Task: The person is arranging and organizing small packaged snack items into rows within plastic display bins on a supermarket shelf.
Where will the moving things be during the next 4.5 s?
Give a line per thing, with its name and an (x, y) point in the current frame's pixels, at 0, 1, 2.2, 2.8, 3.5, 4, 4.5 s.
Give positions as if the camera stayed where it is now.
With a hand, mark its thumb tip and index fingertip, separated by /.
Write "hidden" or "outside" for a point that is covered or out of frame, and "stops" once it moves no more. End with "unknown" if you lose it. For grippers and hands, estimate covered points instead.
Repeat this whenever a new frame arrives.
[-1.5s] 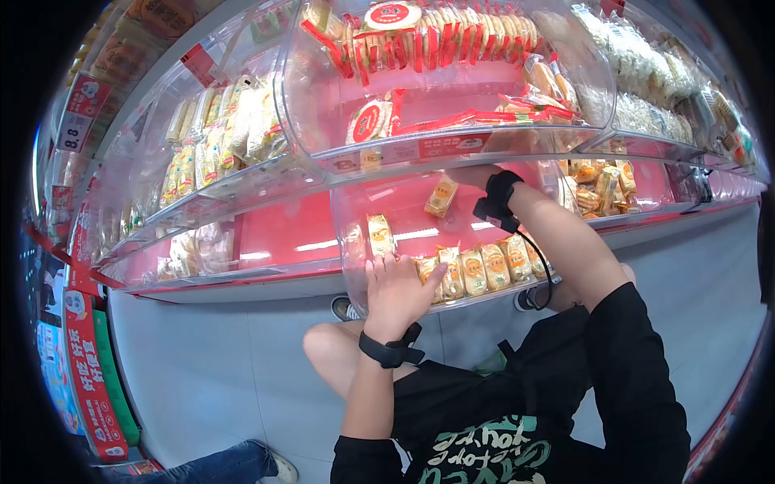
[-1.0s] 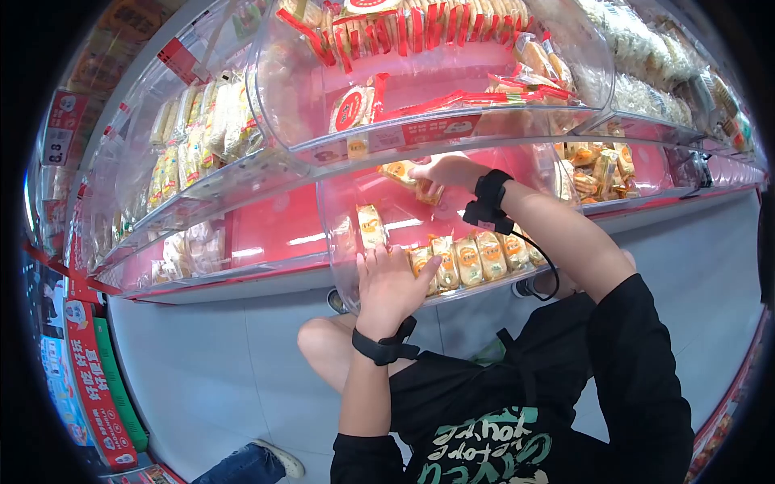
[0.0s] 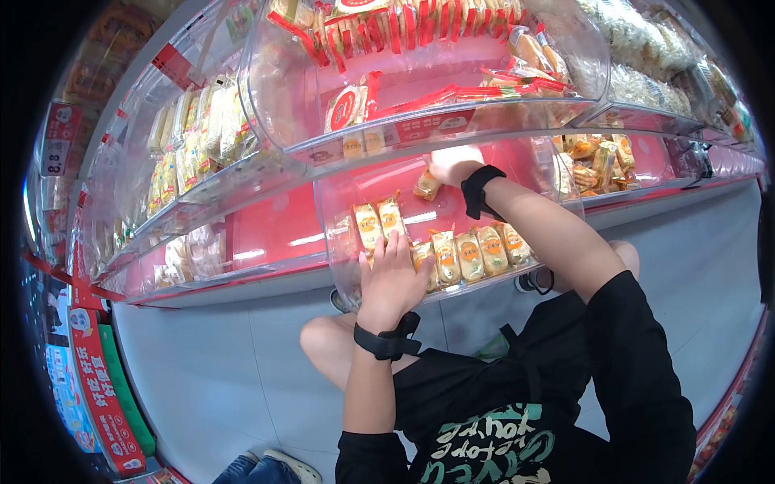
small yellow-orange snack packet: (427, 184) (413, 204) (411, 211) stops
small yellow-orange snack packet: hidden hidden (605, 151) (579, 226) (461, 196) (435, 198) (432, 209)
left hand: (429, 258)/(398, 233) (448, 249)/(423, 222) (445, 258)/(422, 230) (445, 260)/(423, 233) (444, 259)/(421, 233) (444, 261)/(421, 231) (444, 259)/(426, 237)
right hand: (428, 163)/(433, 158) (411, 212)/(409, 188) (597, 149)/(611, 138) (614, 225)/(603, 191) (471, 199)/(468, 176) (455, 208)/(454, 196) (441, 224)/(437, 196)

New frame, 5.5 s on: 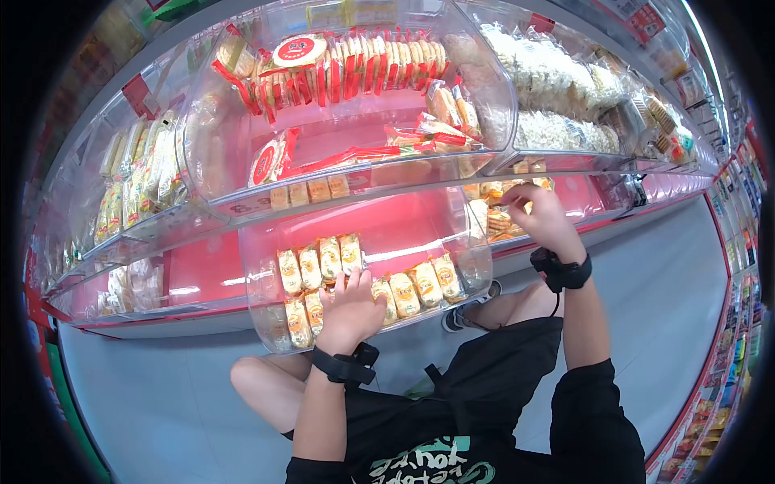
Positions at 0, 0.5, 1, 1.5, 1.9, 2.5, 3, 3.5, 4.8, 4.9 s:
small yellow-orange snack packet: hidden (517, 209) (414, 257) (378, 254) (391, 244) (367, 245) stops
small yellow-orange snack packet: hidden hidden hidden hidden hidden hidden hidden (490, 211) (426, 233) (423, 235)
left hand: (380, 298)/(364, 274) (382, 299)/(363, 273) (381, 300)/(363, 274) (379, 301)/(363, 273) (379, 301)/(363, 273) (401, 288)/(381, 260) unknown
right hand: (512, 217)/(505, 205) (531, 213)/(533, 199) (451, 270)/(436, 255) (384, 248)/(379, 238) (392, 242)/(393, 225) (375, 258)/(369, 234) (528, 205)/(515, 203) (484, 211)/(492, 202) (438, 212)/(408, 217) (427, 215)/(403, 217)

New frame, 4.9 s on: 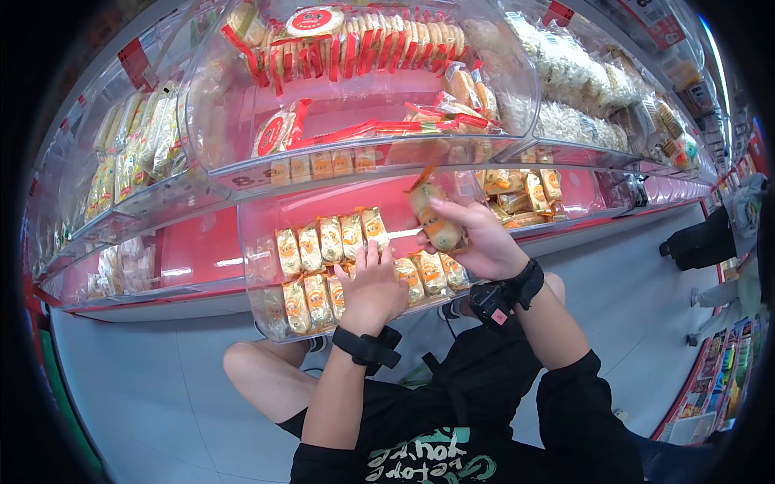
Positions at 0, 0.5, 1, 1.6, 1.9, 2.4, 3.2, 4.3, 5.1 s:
small yellow-orange snack packet: (437, 218) (396, 212) (391, 227) stops
small yellow-orange snack packet: (535, 192) (535, 192) (535, 192) (535, 192) (535, 192) (538, 187) (485, 214) (415, 212) (413, 225)
right hand: (444, 197)/(417, 198) (395, 210)/(397, 206) (395, 224)/(393, 222) (408, 224)/(397, 220) (559, 198)/(555, 191) (533, 203)/(549, 195) (485, 228)/(496, 193) (418, 202)/(419, 201) (417, 213)/(412, 199)

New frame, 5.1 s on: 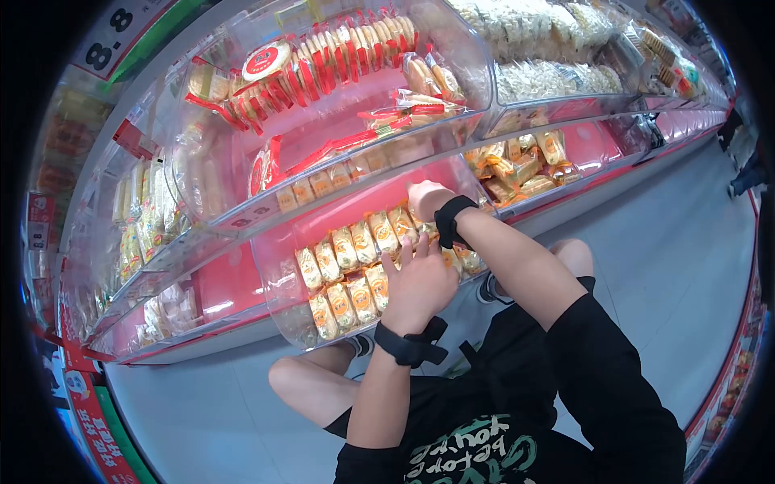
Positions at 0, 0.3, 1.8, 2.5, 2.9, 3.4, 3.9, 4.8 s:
small yellow-orange snack packet: hidden hidden hidden hidden hidden hidden (551, 151) (478, 223)
left hand: (447, 270)/(430, 242) (454, 258)/(438, 240) (452, 260)/(435, 236) (448, 266)/(436, 237) (448, 268)/(435, 239) (447, 266)/(435, 238) (452, 262)/(437, 242) (444, 242)/(414, 193)
right hand: (421, 207)/(415, 193) (419, 207)/(414, 195) (473, 206)/(461, 179) (421, 190)/(421, 183) (421, 201)/(420, 194) (542, 161)/(531, 160) (553, 155)/(561, 151) (502, 244)/(499, 203)

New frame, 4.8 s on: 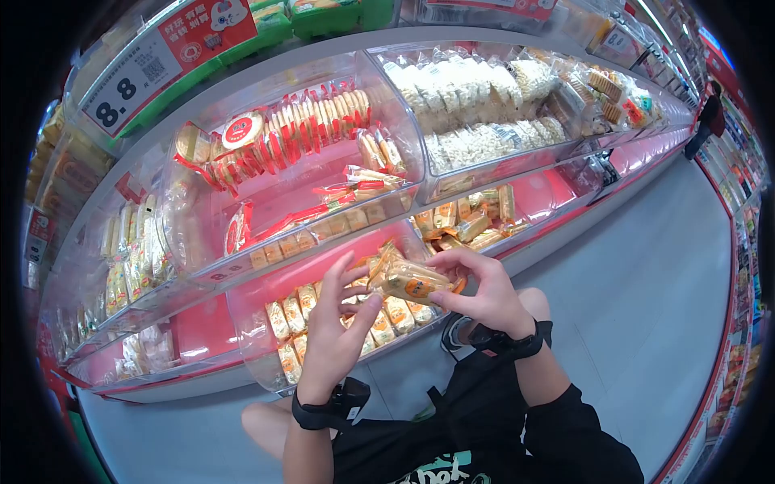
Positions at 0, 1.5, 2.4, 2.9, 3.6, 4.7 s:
small yellow-orange snack packet: hidden hidden hidden (457, 218) (457, 211) (398, 280)
left hand: (380, 297)/(358, 257) (377, 235)/(371, 237) (388, 244)/(373, 236) (401, 248)/(380, 235) (421, 299)/(395, 250) (396, 277)/(388, 263)
right hand: (434, 297)/(432, 262) (469, 202)/(464, 205) (476, 200)/(474, 200) (447, 225)/(459, 221) (462, 217)/(471, 215) (432, 293)/(445, 278)

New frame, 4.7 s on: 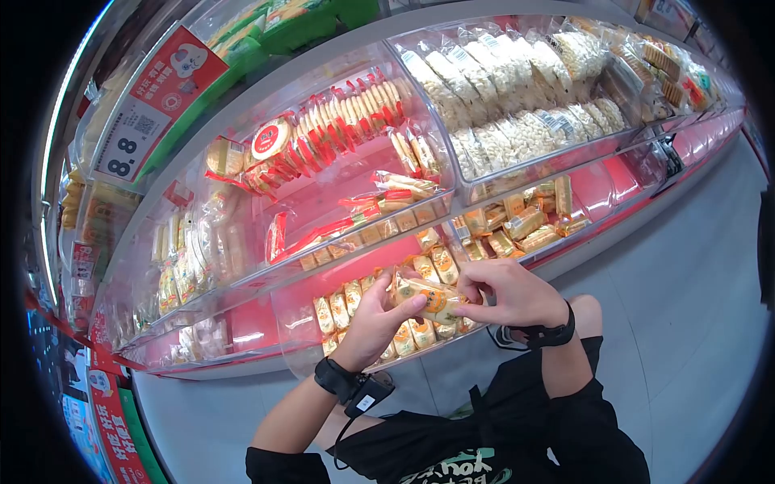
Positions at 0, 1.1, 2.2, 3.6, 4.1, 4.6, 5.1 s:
small yellow-orange snack packet: (426, 296) (409, 250) hidden hidden hidden hidden hidden
left hand: (423, 295)/(420, 276) (410, 239)/(405, 243) (417, 261)/(405, 263) (393, 247)/(385, 257) (400, 248)/(386, 250) (397, 260)/(393, 241) (388, 275)/(394, 258)
right hand: (461, 313)/(477, 297) (497, 225)/(503, 220) (482, 236)/(481, 218) (478, 246)/(471, 227) (476, 255)/(469, 240) (481, 258)/(463, 226) (471, 254)/(467, 222)

